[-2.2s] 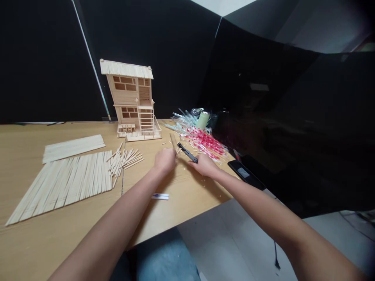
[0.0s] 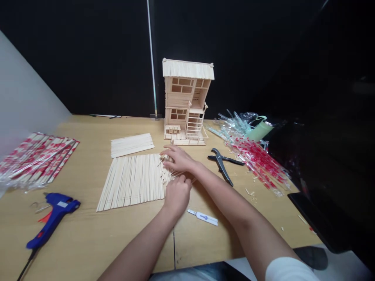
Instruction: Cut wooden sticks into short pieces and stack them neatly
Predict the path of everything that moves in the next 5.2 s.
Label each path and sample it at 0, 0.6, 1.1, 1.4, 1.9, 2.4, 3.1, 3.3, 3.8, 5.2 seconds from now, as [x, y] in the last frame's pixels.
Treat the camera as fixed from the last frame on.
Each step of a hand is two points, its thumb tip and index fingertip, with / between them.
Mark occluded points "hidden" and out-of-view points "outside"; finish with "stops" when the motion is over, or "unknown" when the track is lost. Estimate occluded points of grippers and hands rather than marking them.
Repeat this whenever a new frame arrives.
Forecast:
small white craft knife: [204, 217] [204, 217] [204, 217] [204, 217] [204, 217] [205, 218] [234, 191] [241, 185] [249, 193] [249, 193]
bunch of short wooden sticks: [173, 172] [182, 176] [187, 174] [189, 175] [193, 173] [190, 168] [186, 169] [187, 169] [185, 171] [191, 182]
left hand: [190, 184]/[189, 184] [194, 189]/[195, 188] [196, 187]/[187, 168] [197, 186]/[187, 167] [195, 183]/[189, 166] [191, 172]/[187, 161] [186, 183]/[176, 162] [182, 176]/[176, 163] [172, 171]/[169, 168] [198, 195]/[186, 171]
right hand: [165, 164]/[160, 155] [182, 177]/[177, 176] [186, 161]/[181, 159] [192, 166]/[186, 167] [201, 165]/[194, 164] [195, 207]/[198, 200] [243, 183]/[240, 182] [235, 183]/[234, 176] [195, 187]/[189, 187] [189, 191]/[188, 171]

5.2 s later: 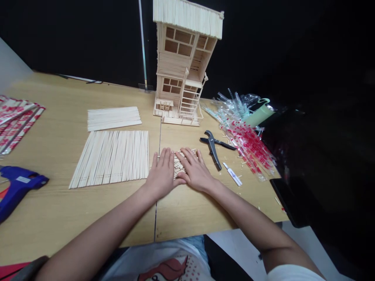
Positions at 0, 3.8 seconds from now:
left hand: [185, 177]/[174, 152] [160, 209]/[163, 194]
right hand: [176, 173]/[176, 153] [217, 190]/[214, 187]

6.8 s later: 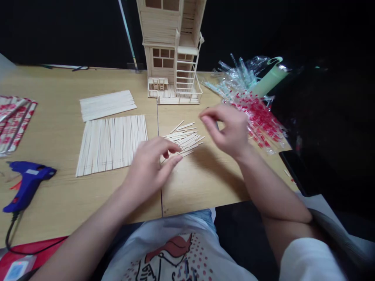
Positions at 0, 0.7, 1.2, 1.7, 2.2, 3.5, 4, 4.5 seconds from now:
left hand: [175, 163]/[173, 155] [184, 165]/[184, 166] [184, 165]/[185, 162] [185, 165]/[186, 164] [185, 166]/[188, 163] stops

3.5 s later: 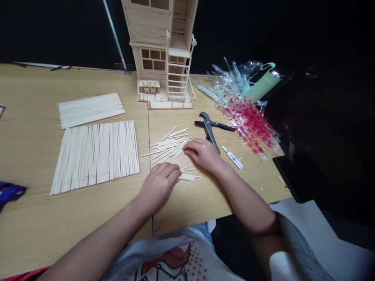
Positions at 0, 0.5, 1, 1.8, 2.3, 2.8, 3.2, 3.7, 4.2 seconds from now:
bunch of short wooden sticks: [171, 149] [171, 149] [171, 149] [171, 149] [171, 149] [172, 157] [177, 160] [180, 166] [182, 173]
right hand: [186, 151]/[183, 150] [182, 165]/[181, 165] [184, 152]/[182, 153] [183, 149]/[181, 150] [181, 157]/[179, 158] [181, 148]/[179, 148] [187, 150]/[186, 149] [188, 159]/[186, 160] [173, 155]/[172, 156]

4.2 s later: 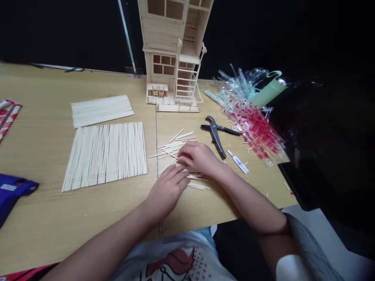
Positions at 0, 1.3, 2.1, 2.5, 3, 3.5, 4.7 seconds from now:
left hand: [187, 185]/[191, 181] [185, 185]/[188, 182] [183, 185]/[186, 184] [184, 185]/[187, 184] [185, 184]/[187, 182] [184, 184]/[187, 184] [192, 190]/[187, 162]
right hand: [180, 157]/[179, 158] [185, 166]/[182, 167] [171, 152]/[170, 153] [181, 160]/[178, 163] [173, 147]/[172, 149] [173, 150]/[174, 152] [210, 164]/[202, 153]

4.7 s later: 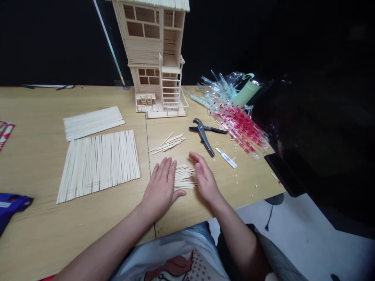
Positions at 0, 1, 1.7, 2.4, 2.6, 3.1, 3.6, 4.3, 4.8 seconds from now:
bunch of short wooden sticks: [184, 176] [177, 181] [159, 186] [162, 188] [163, 187] [175, 187] [162, 195] [165, 197] [168, 192]
left hand: [185, 189]/[177, 163] [180, 192]/[171, 166] [162, 208]/[148, 180] [169, 211]/[156, 182] [171, 210]/[157, 181] [185, 204]/[167, 174] [164, 208]/[155, 182] [156, 204]/[153, 187] [152, 206]/[149, 190]
right hand: [196, 162]/[189, 153] [182, 170]/[175, 159] [156, 199]/[163, 169] [156, 201]/[163, 171] [157, 201]/[163, 171] [180, 173]/[174, 160] [156, 210]/[153, 183] [156, 220]/[152, 191] [158, 211]/[156, 195]

